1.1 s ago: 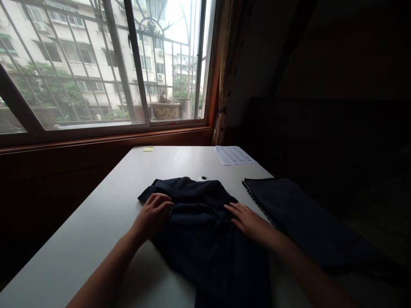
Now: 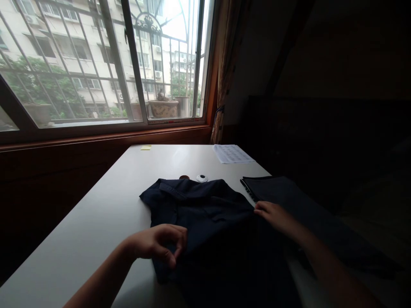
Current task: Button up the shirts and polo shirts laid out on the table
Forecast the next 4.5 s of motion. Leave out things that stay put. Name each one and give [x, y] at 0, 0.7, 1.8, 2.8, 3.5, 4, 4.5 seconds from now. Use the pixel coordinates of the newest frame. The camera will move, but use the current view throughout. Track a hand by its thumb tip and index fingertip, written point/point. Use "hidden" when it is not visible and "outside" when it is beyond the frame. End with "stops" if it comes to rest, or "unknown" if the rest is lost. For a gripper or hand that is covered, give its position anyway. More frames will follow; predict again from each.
navy collared button shirt: [212, 240] [210, 242] [198, 230] [178, 241] [205, 235] [204, 235] [201, 236]
left hand: [179, 273]/[177, 263] [190, 234]/[196, 226] [142, 207]/[146, 201] unknown
right hand: [253, 210]/[255, 214] [199, 213]/[191, 207] [205, 234]/[200, 215] [246, 258]/[233, 238] [257, 207]/[251, 212] [184, 238]/[179, 226] [204, 263]/[199, 266]

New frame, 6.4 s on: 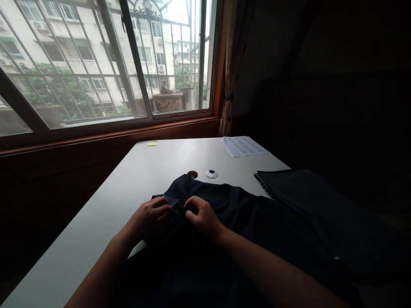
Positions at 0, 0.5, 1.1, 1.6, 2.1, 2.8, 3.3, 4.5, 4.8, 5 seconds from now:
navy collared button shirt: [220, 251] [220, 251] [220, 254] [222, 256] [222, 256] [222, 257] [222, 256] [221, 236] stops
left hand: [170, 213]/[173, 214] [172, 212]/[173, 213] [175, 215]/[175, 217] stops
right hand: [188, 212]/[185, 209] [179, 215]/[178, 211] [181, 213]/[178, 212] [181, 212]/[181, 213] [182, 212]/[182, 213] [181, 211]/[182, 211] [183, 208]/[185, 212] [184, 214]/[182, 213] stops

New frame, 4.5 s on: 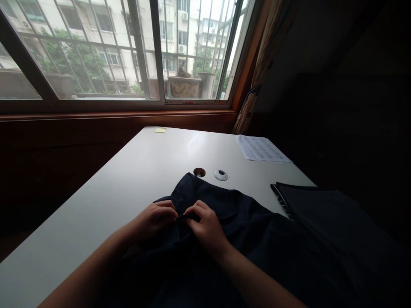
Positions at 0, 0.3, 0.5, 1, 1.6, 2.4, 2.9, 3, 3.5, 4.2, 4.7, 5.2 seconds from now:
left hand: [175, 218]/[178, 222] [177, 218]/[180, 222] [177, 217]/[180, 219] [176, 212]/[178, 211] [177, 214]/[181, 215] [176, 212]/[177, 213] [177, 218]/[178, 219] [178, 221]/[181, 219] [178, 226]/[182, 225] [178, 220]/[180, 224] [179, 216]/[181, 217] [180, 220]/[185, 210]
right hand: [185, 218]/[184, 218] [185, 219]/[183, 218] [186, 218]/[182, 217] [188, 214]/[186, 215] [187, 214]/[185, 216] [188, 213]/[185, 215] [199, 200]/[199, 200] [199, 200]/[199, 200] [198, 200]/[196, 199] stops

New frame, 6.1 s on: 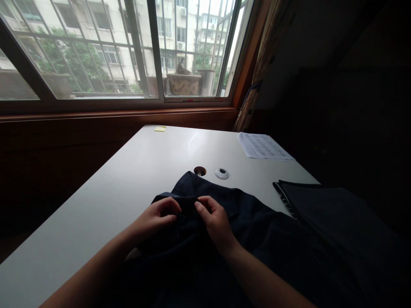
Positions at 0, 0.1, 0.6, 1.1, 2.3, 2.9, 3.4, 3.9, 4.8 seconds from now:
navy collared button shirt: [227, 255] [227, 255] [227, 255] [227, 255] [227, 256] [227, 255] [227, 255] [227, 255] [233, 265]
left hand: [177, 217]/[180, 212] [177, 217]/[181, 211] [177, 217]/[180, 213] [175, 218]/[181, 213] [176, 221]/[181, 211] [173, 220]/[182, 216] [174, 227]/[187, 220] [178, 229]/[193, 226] [184, 237]/[199, 232]

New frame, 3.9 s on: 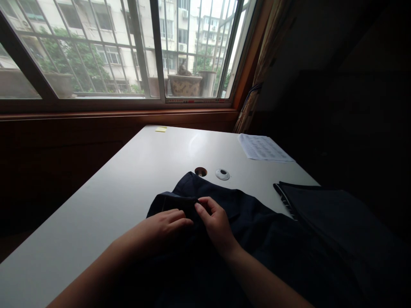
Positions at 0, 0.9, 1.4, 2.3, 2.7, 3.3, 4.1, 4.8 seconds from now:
navy collared button shirt: [227, 256] [233, 266] stops
left hand: [179, 230]/[194, 226] [184, 237]/[200, 233] [185, 237]/[204, 230] [179, 235]/[201, 228] [176, 233]/[200, 224] [171, 233]/[198, 222] [172, 230]/[194, 216] [171, 228]/[196, 219]

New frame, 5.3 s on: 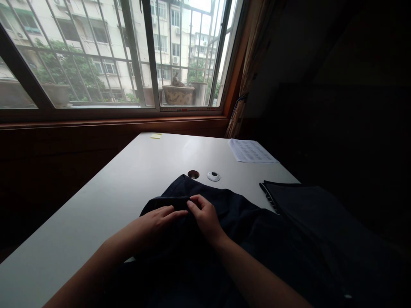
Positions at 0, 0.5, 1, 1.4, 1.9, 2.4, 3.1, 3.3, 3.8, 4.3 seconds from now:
left hand: [165, 224]/[188, 213] [164, 227]/[189, 211] [160, 230]/[185, 212] [160, 231]/[183, 219] [160, 227]/[182, 210] [161, 231]/[185, 213] [165, 230]/[182, 217] [165, 230]/[182, 219] [179, 220]/[182, 212] [183, 217]/[183, 215]

